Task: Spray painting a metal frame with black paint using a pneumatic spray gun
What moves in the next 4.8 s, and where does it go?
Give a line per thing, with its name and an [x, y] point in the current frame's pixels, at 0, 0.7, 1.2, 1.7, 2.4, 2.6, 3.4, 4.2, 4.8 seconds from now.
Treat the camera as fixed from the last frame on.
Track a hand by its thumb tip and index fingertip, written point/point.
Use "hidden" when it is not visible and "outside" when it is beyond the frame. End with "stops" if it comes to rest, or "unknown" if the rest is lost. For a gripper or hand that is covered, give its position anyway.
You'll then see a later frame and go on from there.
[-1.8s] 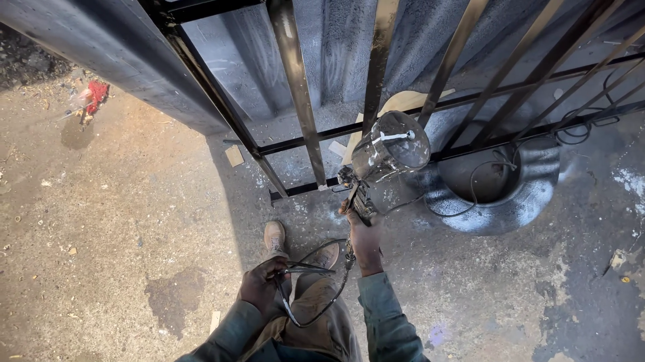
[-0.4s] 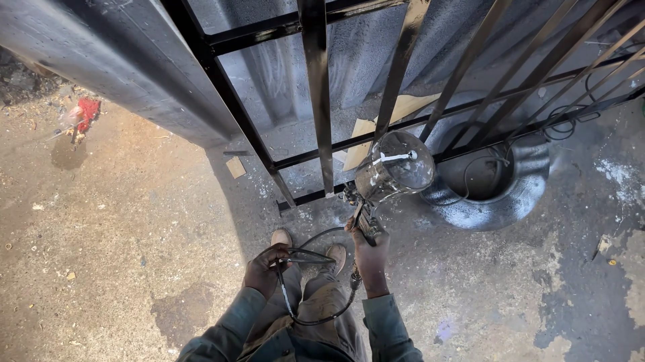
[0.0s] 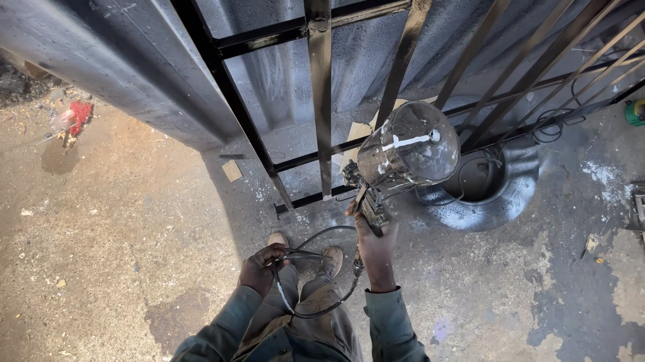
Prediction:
pneumatic spray gun with paint cup: [388, 169] [402, 172] [352, 186] [258, 177] [386, 188] [416, 188] [449, 165] [488, 170] [429, 201]
black air hose: [300, 257] [286, 250] [287, 254] [266, 265] [290, 251] [301, 252] [347, 239] [356, 237] [305, 261]
left hand: [288, 263]/[287, 256] [272, 256]/[270, 249] [276, 260]/[275, 252] [263, 251]/[262, 243] [274, 254]/[277, 246] [282, 250]/[288, 247] [330, 241]/[335, 234] [336, 238]/[343, 232] [290, 262]/[291, 254]
right hand: [356, 221]/[381, 211] [353, 209]/[369, 198] [327, 234]/[326, 225] [278, 215]/[301, 180] [349, 224]/[361, 228] [371, 212]/[376, 209] [413, 197]/[425, 199] [443, 198]/[456, 209] [385, 221]/[386, 215]

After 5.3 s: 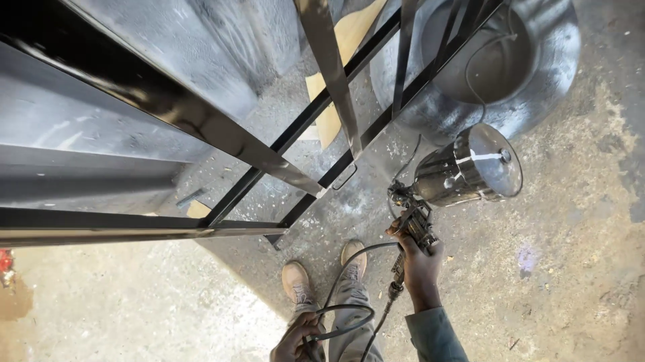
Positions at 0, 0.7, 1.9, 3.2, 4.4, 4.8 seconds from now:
pneumatic spray gun with paint cup: [439, 181] [457, 166] [423, 179] [423, 186] [421, 181] [426, 182]
black air hose: [341, 330] [370, 312] [372, 308] [351, 289] [365, 286] [365, 286]
left hand: [315, 343]/[321, 333] [357, 322]/[355, 315] [364, 316]/[362, 310] [337, 297]/[340, 290] [357, 294]/[357, 287] [354, 296]/[354, 288]
right hand: [397, 237]/[421, 240] [423, 218]/[423, 204] [404, 224]/[399, 217] [393, 227]/[390, 219] [403, 228]/[398, 219] [401, 223]/[398, 220]

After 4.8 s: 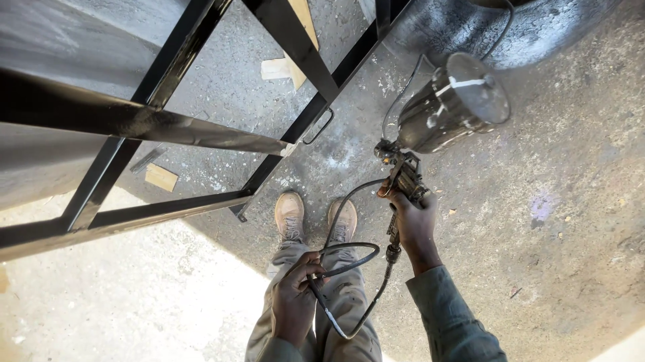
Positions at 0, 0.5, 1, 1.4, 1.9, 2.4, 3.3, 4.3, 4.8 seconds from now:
pneumatic spray gun with paint cup: [423, 131] [390, 157] [413, 162] [363, 177] [346, 193] [375, 222] [361, 229] [341, 233] [332, 206]
black air hose: [341, 269] [334, 290] [287, 298] [289, 310] [291, 317] [288, 309] [282, 313] [276, 314] [274, 319]
left hand: [327, 282]/[325, 273] [321, 299]/[319, 292] [271, 309]/[272, 299] [273, 320]/[271, 311] [273, 325]/[273, 316] [272, 321]/[271, 313] [269, 325]/[266, 316] [259, 327]/[257, 316] [258, 330]/[255, 322]
right hand: [386, 190]/[382, 187] [366, 217]/[361, 213] [355, 218]/[359, 204] [332, 233]/[328, 227] [322, 252]/[316, 248] [324, 279]/[323, 259] [309, 289]/[309, 274] [298, 287]/[291, 279] [298, 257]/[298, 260]

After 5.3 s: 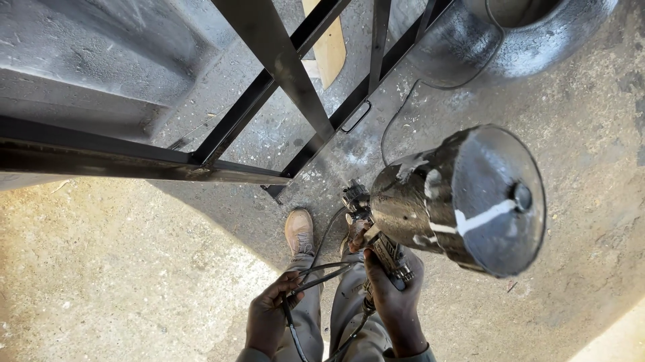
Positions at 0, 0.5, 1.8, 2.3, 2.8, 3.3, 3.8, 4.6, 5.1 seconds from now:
pneumatic spray gun with paint cup: [411, 206] [443, 239] [390, 191] [349, 207] [347, 212] [355, 237] [380, 261] [354, 240] [364, 307]
black air hose: [317, 280] [314, 282] [338, 325] [328, 338] [325, 341] [308, 340] [298, 341] [298, 357] [289, 357]
left hand: [302, 298]/[298, 284] [296, 303]/[292, 292] [321, 341]/[323, 331] [306, 349]/[309, 338] [306, 357]/[310, 345] [295, 354]/[294, 345] outside/[277, 353] outside outside
right hand: [364, 254]/[364, 262] [368, 264]/[375, 256] [365, 242]/[360, 238] [340, 261]/[333, 257] [339, 267]/[332, 268] [333, 293]/[323, 288] [332, 311]/[328, 300] [323, 297]/[318, 291] [309, 360]/[309, 339]

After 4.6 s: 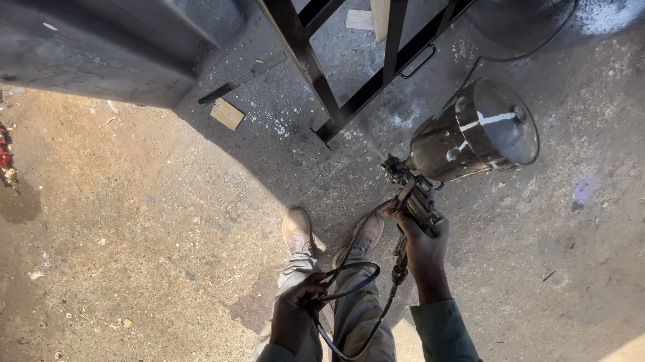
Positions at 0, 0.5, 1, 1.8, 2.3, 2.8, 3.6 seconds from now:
pneumatic spray gun with paint cup: [439, 151] [498, 166] [459, 199] [318, 185] [277, 187] [280, 189] [309, 189]
black air hose: [348, 292] [338, 290] [328, 293] [323, 324] [312, 322] [317, 327] [328, 326]
left hand: [325, 306]/[326, 293] [318, 308]/[316, 295] [301, 311]/[303, 297] [303, 319]/[305, 314] [289, 328]/[299, 318] [295, 327]/[305, 320] [308, 318]/[312, 315]
right hand: [397, 212]/[391, 207] [417, 234]/[416, 213] [383, 244]/[375, 237] [331, 230]/[338, 209] [308, 231]/[305, 205] [315, 240]/[314, 206] [337, 238]/[340, 203]

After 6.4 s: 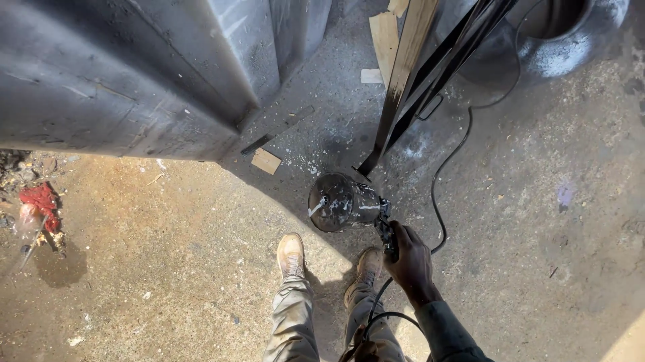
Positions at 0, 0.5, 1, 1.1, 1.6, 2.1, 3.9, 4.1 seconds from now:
pneumatic spray gun with paint cup: [359, 206] [355, 216] [355, 210] [360, 226] [385, 243] hidden hidden hidden
black air hose: hidden hidden hidden outside outside [355, 352] hidden hidden
right hand: [387, 252]/[390, 223] [416, 292]/[424, 230] outside/[545, 262] outside outside/[613, 305] unknown

